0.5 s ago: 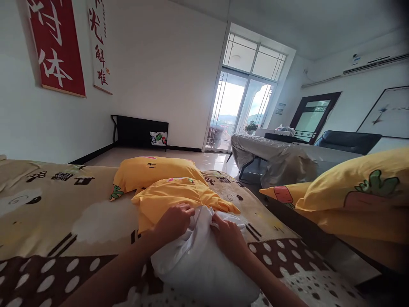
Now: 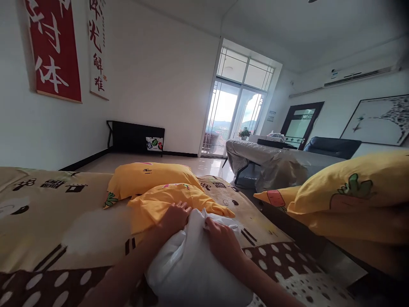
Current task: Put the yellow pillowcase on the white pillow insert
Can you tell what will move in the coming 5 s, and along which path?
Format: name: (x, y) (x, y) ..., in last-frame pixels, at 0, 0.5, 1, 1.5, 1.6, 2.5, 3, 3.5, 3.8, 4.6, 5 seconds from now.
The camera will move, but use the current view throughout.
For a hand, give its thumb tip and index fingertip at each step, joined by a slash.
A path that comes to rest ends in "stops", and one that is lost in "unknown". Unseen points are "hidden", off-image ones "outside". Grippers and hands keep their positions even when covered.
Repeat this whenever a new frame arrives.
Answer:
white pillow insert: (192, 263) (191, 246) (198, 242) (208, 233) (208, 234) (189, 244) (191, 239) (197, 242) (197, 243) (202, 235) (207, 237)
yellow pillowcase: (176, 202) (169, 199) (168, 198) (169, 194) (170, 193) (176, 194) (176, 194) (179, 197) (177, 197) (179, 198) (183, 197)
left hand: (187, 215)/(188, 214) (182, 209)/(183, 210) (155, 213)/(163, 207) (169, 217)/(176, 209) (173, 211)/(179, 205) (181, 206)/(180, 206) (165, 214)/(168, 214) (179, 220)/(177, 216) (171, 216)/(173, 211) (172, 238)/(178, 226) (170, 219)/(172, 218)
right hand: (211, 230)/(205, 228) (200, 208)/(198, 206) (215, 205)/(213, 204) (230, 199)/(228, 199) (229, 201)/(226, 202) (189, 207)/(187, 207) (198, 203)/(196, 204) (199, 205)/(197, 207) (194, 219)/(195, 209) (203, 215)/(203, 215) (201, 221)/(200, 216)

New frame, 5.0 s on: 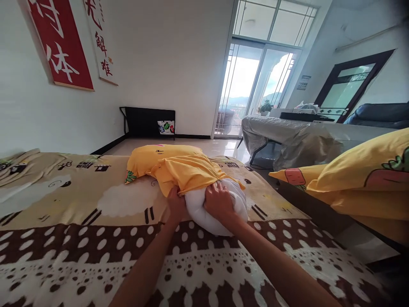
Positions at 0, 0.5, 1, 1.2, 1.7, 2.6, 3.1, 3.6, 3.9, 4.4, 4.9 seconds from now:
white pillow insert: (214, 209) (222, 213) (217, 211) (211, 219) (197, 235) (181, 225) (165, 225) (148, 225) (149, 232) (140, 204) (197, 182)
yellow pillowcase: (192, 174) (197, 173) (191, 179) (188, 182) (180, 180) (169, 174) (152, 179) (147, 170) (146, 175) (153, 161) (243, 138)
left hand: (180, 193)/(182, 192) (191, 195)/(194, 196) (178, 208)/(179, 210) (172, 216)/(173, 218) (200, 203)/(206, 204) (157, 196)/(166, 193) (152, 204)/(158, 211) (121, 190)/(130, 185) (121, 201)/(132, 193) (167, 186)/(174, 173) (161, 110)/(163, 108)
right hand: (208, 195)/(208, 191) (203, 209)/(207, 201) (191, 220)/(191, 206) (213, 232)/(201, 209) (198, 221)/(194, 206) (162, 240)/(159, 239) unknown

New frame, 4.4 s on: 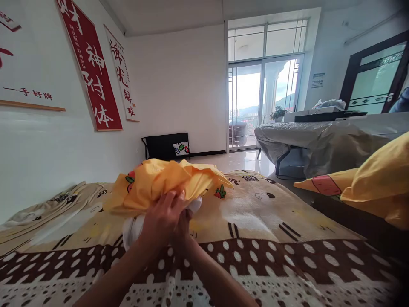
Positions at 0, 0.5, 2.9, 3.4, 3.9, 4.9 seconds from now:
white pillow insert: (160, 223) (203, 199) (237, 293) (166, 270) (188, 238) (177, 158)
yellow pillowcase: (167, 183) (232, 157) (218, 236) (182, 210) (198, 209) (189, 193)
left hand: (177, 203)/(183, 192) (164, 150)/(166, 147) (146, 208)/(147, 208) (110, 164)/(109, 164) (144, 172)/(143, 171) (162, 162)/(152, 173)
right hand: (167, 220)/(164, 212) (186, 179)/(177, 158) unknown

